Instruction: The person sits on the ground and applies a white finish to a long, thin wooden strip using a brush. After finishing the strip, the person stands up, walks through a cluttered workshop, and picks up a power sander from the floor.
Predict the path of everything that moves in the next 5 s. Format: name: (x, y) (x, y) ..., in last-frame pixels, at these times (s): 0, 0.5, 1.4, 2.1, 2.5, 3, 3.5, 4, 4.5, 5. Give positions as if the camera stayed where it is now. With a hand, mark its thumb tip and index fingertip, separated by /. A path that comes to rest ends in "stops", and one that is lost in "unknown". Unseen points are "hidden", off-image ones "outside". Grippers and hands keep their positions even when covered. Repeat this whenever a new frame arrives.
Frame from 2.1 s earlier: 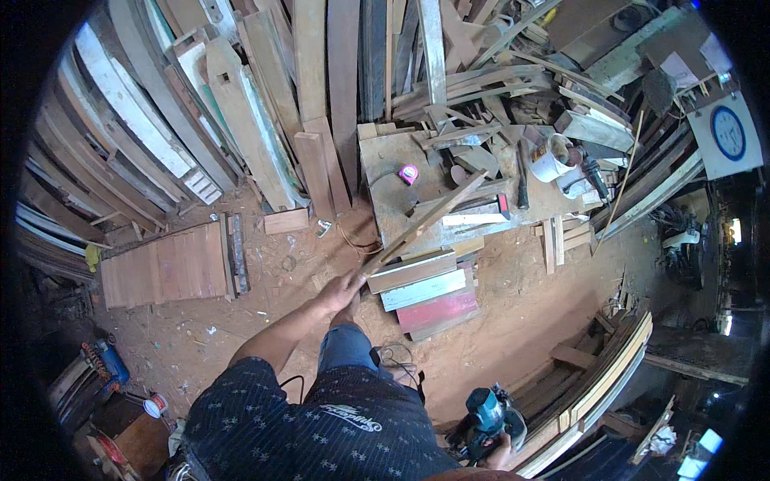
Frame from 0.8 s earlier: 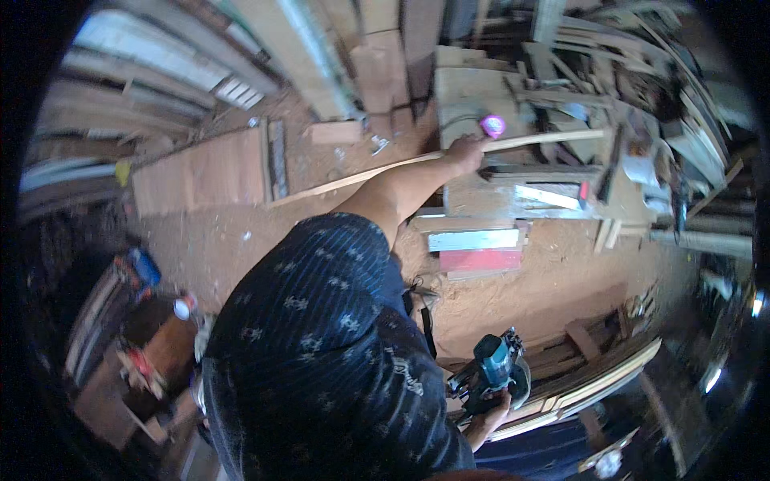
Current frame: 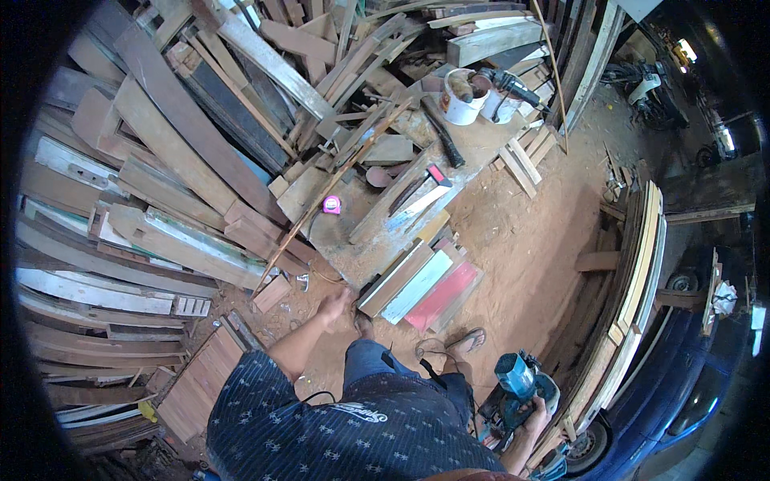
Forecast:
teal circular saw: (520, 392) (578, 349) (635, 272) (645, 206) (633, 177) (608, 168) (570, 170) stops
left hand: (349, 290)/(347, 304) (382, 356)/(380, 366) (509, 224)/(507, 232) (547, 151)/(545, 164) (576, 173)/(568, 185) (590, 177)/(583, 173) (583, 185)/(573, 181) (610, 174)/(606, 173) (654, 194)/(653, 192) (649, 215)/(650, 212)
right hand: (538, 397)/(535, 399) (589, 348)/(588, 346) (647, 266)/(645, 267) (658, 201)/(655, 203) (637, 174)/(631, 175) (595, 169)/(592, 166) (556, 178)/(554, 177) (639, 169)/(637, 168) (670, 234)/(668, 236) (639, 243)/(637, 246)

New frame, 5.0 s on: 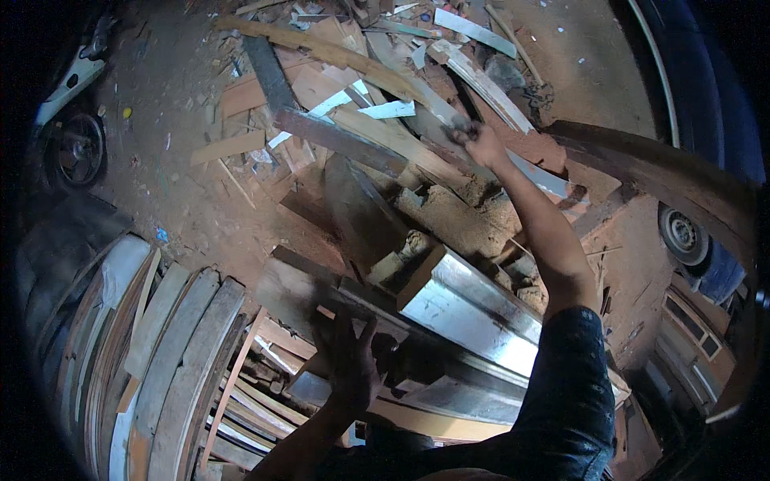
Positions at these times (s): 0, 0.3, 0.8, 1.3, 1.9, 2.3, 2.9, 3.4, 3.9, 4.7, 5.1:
long curved yellow-brown plank: (359, 65) (353, 55) (297, 107) stops
short pale wooden plank: (402, 146) (402, 146) (402, 146) (367, 140) (402, 165) stops
wide thin plywood scrap: hidden hidden (331, 77) (331, 77) (331, 77) (341, 79) (364, 89) (354, 94) stops
left hand: (387, 350)/(370, 320) (381, 348)/(357, 319) (397, 368)/(381, 340) (408, 379)/(396, 358) (405, 376)/(391, 352) (401, 377)/(387, 361) (378, 384)/(364, 365) (377, 360)/(362, 336) (388, 356)/(366, 331) (388, 355)/(366, 327) (391, 347)/(369, 319)
right hand: (457, 137)/(461, 130) (395, 96)/(410, 73) (354, 123)/(365, 105) (366, 140)/(375, 115) (364, 111)/(381, 102) (359, 138)/(375, 119) (375, 122)/(384, 107) (519, 174)/(520, 168) (508, 204)/(508, 191) (488, 197)/(493, 192) (511, 205)/(508, 195)

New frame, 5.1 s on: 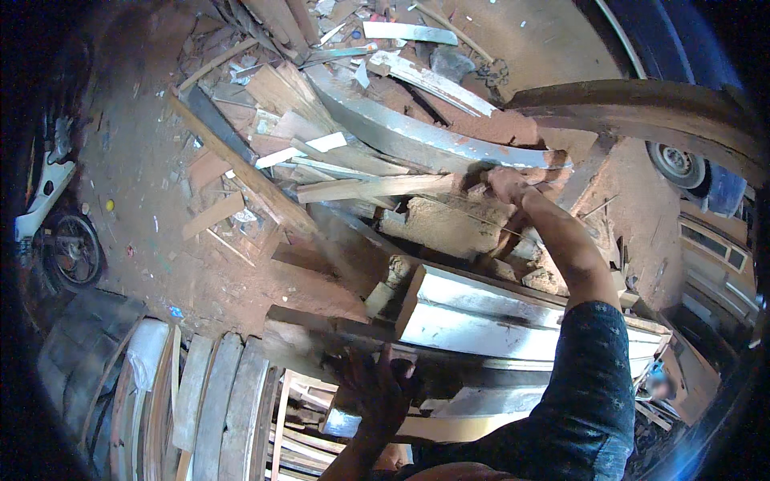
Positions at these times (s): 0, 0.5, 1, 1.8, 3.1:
left hand: (410, 368)/(382, 347) (411, 359)/(388, 335) (237, 402)/(234, 386) (110, 335)/(113, 332) unknown
right hand: (494, 193)/(489, 184) (523, 245)/(522, 239) (537, 423)/(531, 402) (231, 394)/(230, 380) unknown

